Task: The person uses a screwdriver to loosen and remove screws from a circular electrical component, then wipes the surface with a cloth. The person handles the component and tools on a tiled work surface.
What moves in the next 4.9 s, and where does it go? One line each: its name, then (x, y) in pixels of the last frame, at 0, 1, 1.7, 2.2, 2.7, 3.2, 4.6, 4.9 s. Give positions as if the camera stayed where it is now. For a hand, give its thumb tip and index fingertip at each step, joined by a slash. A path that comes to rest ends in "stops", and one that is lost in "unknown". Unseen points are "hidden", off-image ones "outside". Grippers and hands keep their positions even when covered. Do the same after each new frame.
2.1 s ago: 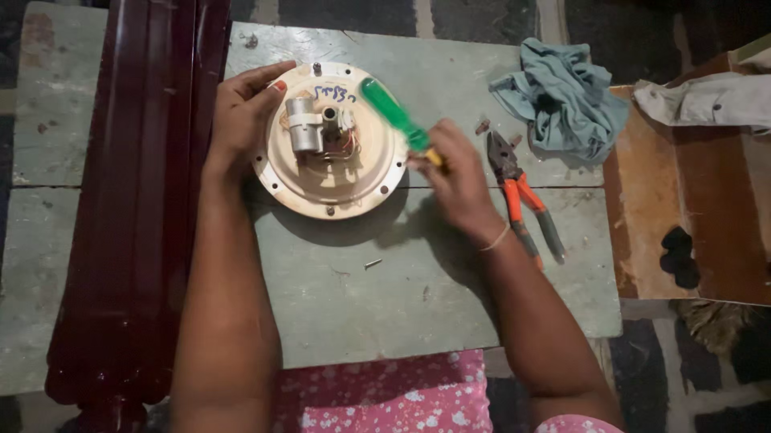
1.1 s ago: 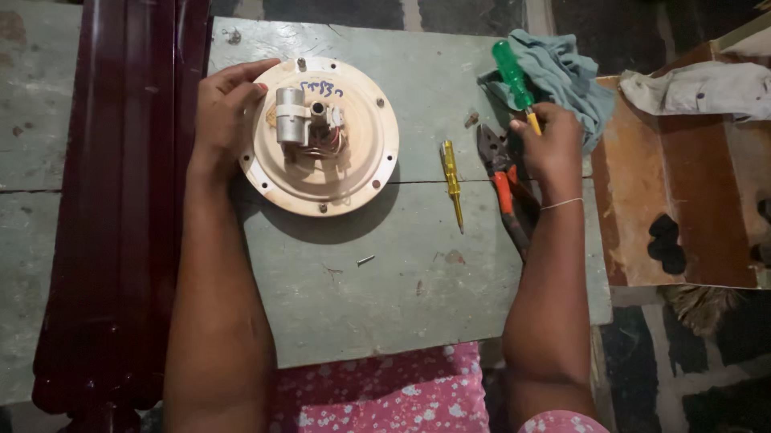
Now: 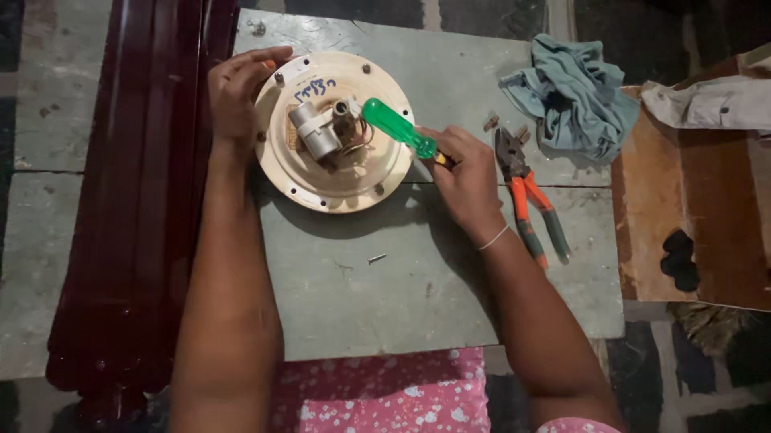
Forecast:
large green-handled screwdriver: (426, 148) (528, 107) (562, 100) (589, 132) (644, 132) (606, 124) (545, 170) (554, 152)
small metal screw: (279, 78) (282, 78) (272, 122) (265, 154) (297, 191) (319, 200) (382, 184) (382, 182)
left hand: (264, 67)/(286, 53) (269, 74)/(294, 55) (252, 56)/(278, 76) (236, 41)/(272, 47) (267, 57)/(284, 49) (277, 68)/(290, 55) stops
right hand: (428, 155)/(418, 129) (538, 130)/(537, 114) (563, 129)/(571, 114) (587, 118)/(595, 101) (650, 111)/(598, 98) (539, 98)/(564, 84) (467, 160)/(555, 115) (474, 160)/(537, 117)

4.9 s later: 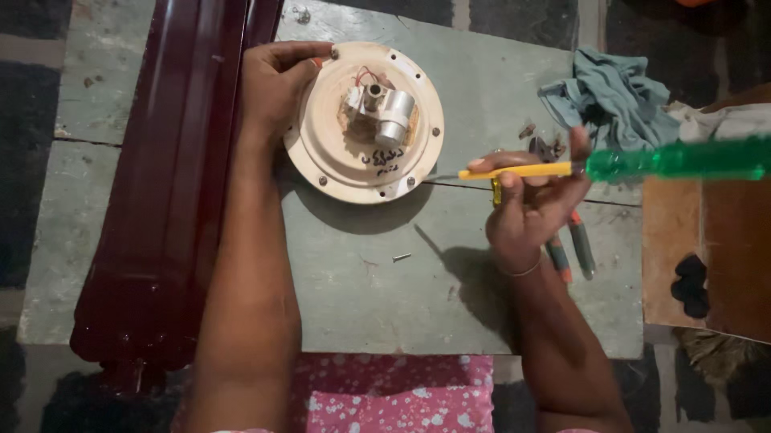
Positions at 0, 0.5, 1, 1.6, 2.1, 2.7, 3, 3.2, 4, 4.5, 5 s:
large green-handled screwdriver: (590, 166) (574, 175) (566, 196) (564, 198) (552, 177) (548, 199) (578, 153) (578, 143) (582, 173) (582, 164) (568, 174)
right hand: (507, 167)/(577, 130) (493, 175)/(552, 142) (481, 184)/(538, 160) (484, 187)/(545, 149) (461, 176)/(526, 132) (456, 187)/(498, 176) (474, 161)/(516, 141) (479, 163)/(515, 135) (482, 174)/(512, 136) (486, 173)/(550, 126) (474, 178)/(524, 138)

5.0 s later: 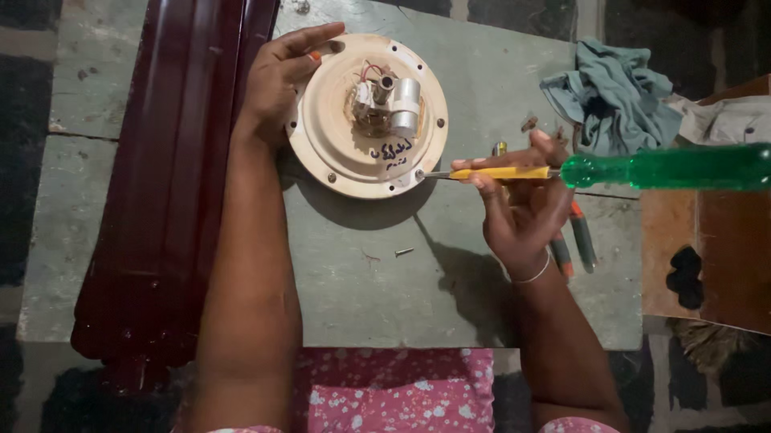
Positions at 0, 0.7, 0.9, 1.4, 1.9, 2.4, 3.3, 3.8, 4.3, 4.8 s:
large green-handled screwdriver: (578, 171) (566, 174) (556, 178) (561, 185) (560, 203) (574, 163) (560, 203) (575, 172) (582, 179) (575, 181)
right hand: (480, 174)/(533, 133) (464, 174)/(532, 129) (467, 179)/(525, 132) (468, 180)/(505, 152) (461, 184)/(496, 138) (471, 175)/(508, 117) (470, 187)/(480, 178) (489, 177)/(532, 123) (473, 176)/(510, 157) (489, 178)/(497, 154)

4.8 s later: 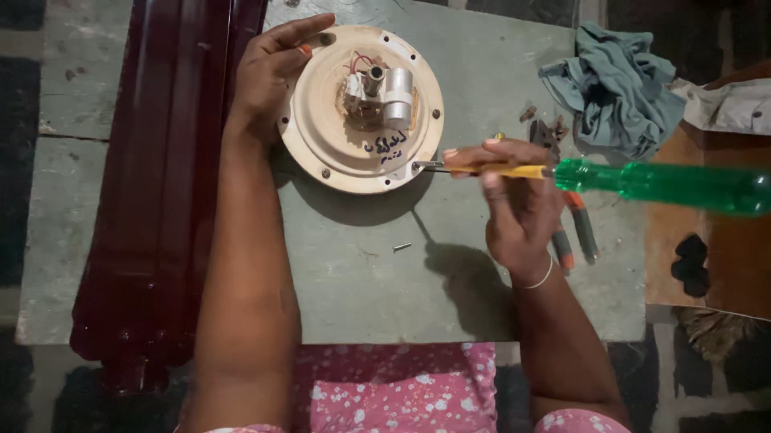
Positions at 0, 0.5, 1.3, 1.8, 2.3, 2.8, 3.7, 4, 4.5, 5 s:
large green-handled screwdriver: (571, 174) (573, 184) (594, 183) (586, 168) (595, 148) (593, 147) (563, 185) (559, 167) (573, 137) (398, 163)
left hand: (308, 55)/(328, 21) (303, 47)/(318, 11) (270, 26)/outside (282, 40)/outside (288, 47)/(302, 2) (291, 53)/(305, 4) stops
right hand: (483, 172)/(491, 147) (498, 172)/(513, 143) (518, 175)/(530, 166) (506, 163)/(523, 160) (523, 146)/(531, 146) (514, 143)/(532, 143) (454, 171)/(547, 128) (462, 164)/(558, 108) (514, 146)/(519, 137) (413, 180)/(416, 161)

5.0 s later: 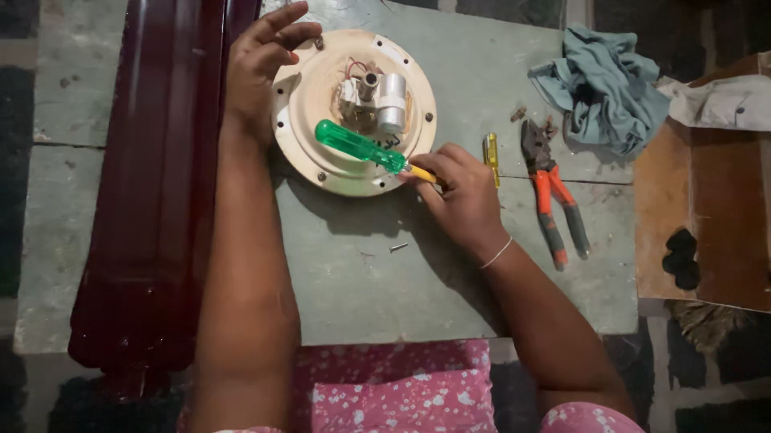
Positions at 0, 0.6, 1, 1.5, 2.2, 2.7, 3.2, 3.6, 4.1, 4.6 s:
large green-handled screwdriver: (395, 162) (393, 159) (392, 164) (394, 162) (387, 163) (390, 166) (392, 167) (385, 165) (450, 142) (573, 101)
left hand: (287, 59)/(303, 8) (287, 60)/(304, 10) (285, 60)/(303, 10) (286, 62)/(304, 12) (287, 63)/(305, 13) (287, 64)/(305, 12) (286, 70)/(304, 12) (286, 77)/(305, 12) (282, 75)/(301, 13) (284, 70)/(303, 8)
right hand: (410, 179)/(413, 160) (412, 179)/(413, 162) (409, 178)/(414, 162) (408, 178)/(412, 161) (416, 186)/(406, 162) (421, 184)/(407, 160) (421, 187)/(408, 163) (421, 189)/(405, 164) (464, 155)/(468, 142) (568, 120)/(580, 121)

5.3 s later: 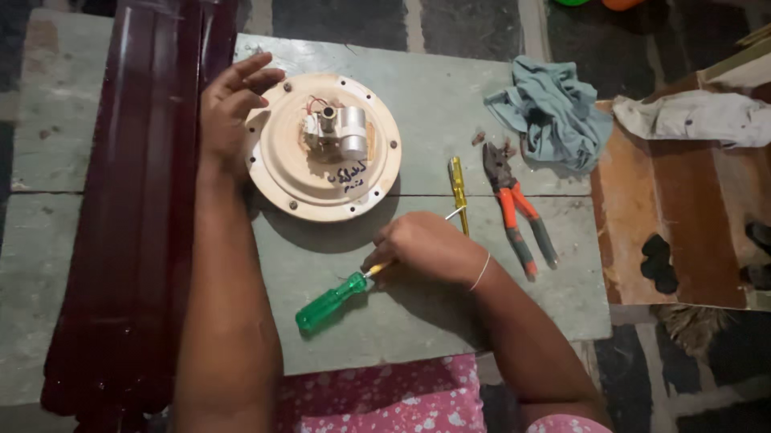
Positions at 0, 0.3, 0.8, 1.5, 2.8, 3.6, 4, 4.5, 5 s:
large green-handled screwdriver: (364, 278) (362, 280) (424, 204) (522, 123) (452, 237) (464, 216) (463, 211) (462, 198) (469, 181)
left hand: (257, 102)/(267, 57) (257, 101)/(268, 56) (268, 104)/(281, 65) (280, 105)/(295, 62) (304, 125)/(311, 103) (315, 146)/(314, 109) (315, 145)/(314, 107) (311, 140)/(310, 104) (312, 138)/(312, 106)
right hand: (390, 277)/(374, 268) (388, 272)/(382, 268) (448, 216)/(450, 198) (529, 139)/(538, 141) (424, 221)/(421, 196) (441, 179)/(438, 192) (437, 178)/(432, 188) (419, 185)/(433, 175) (419, 174)/(429, 162)

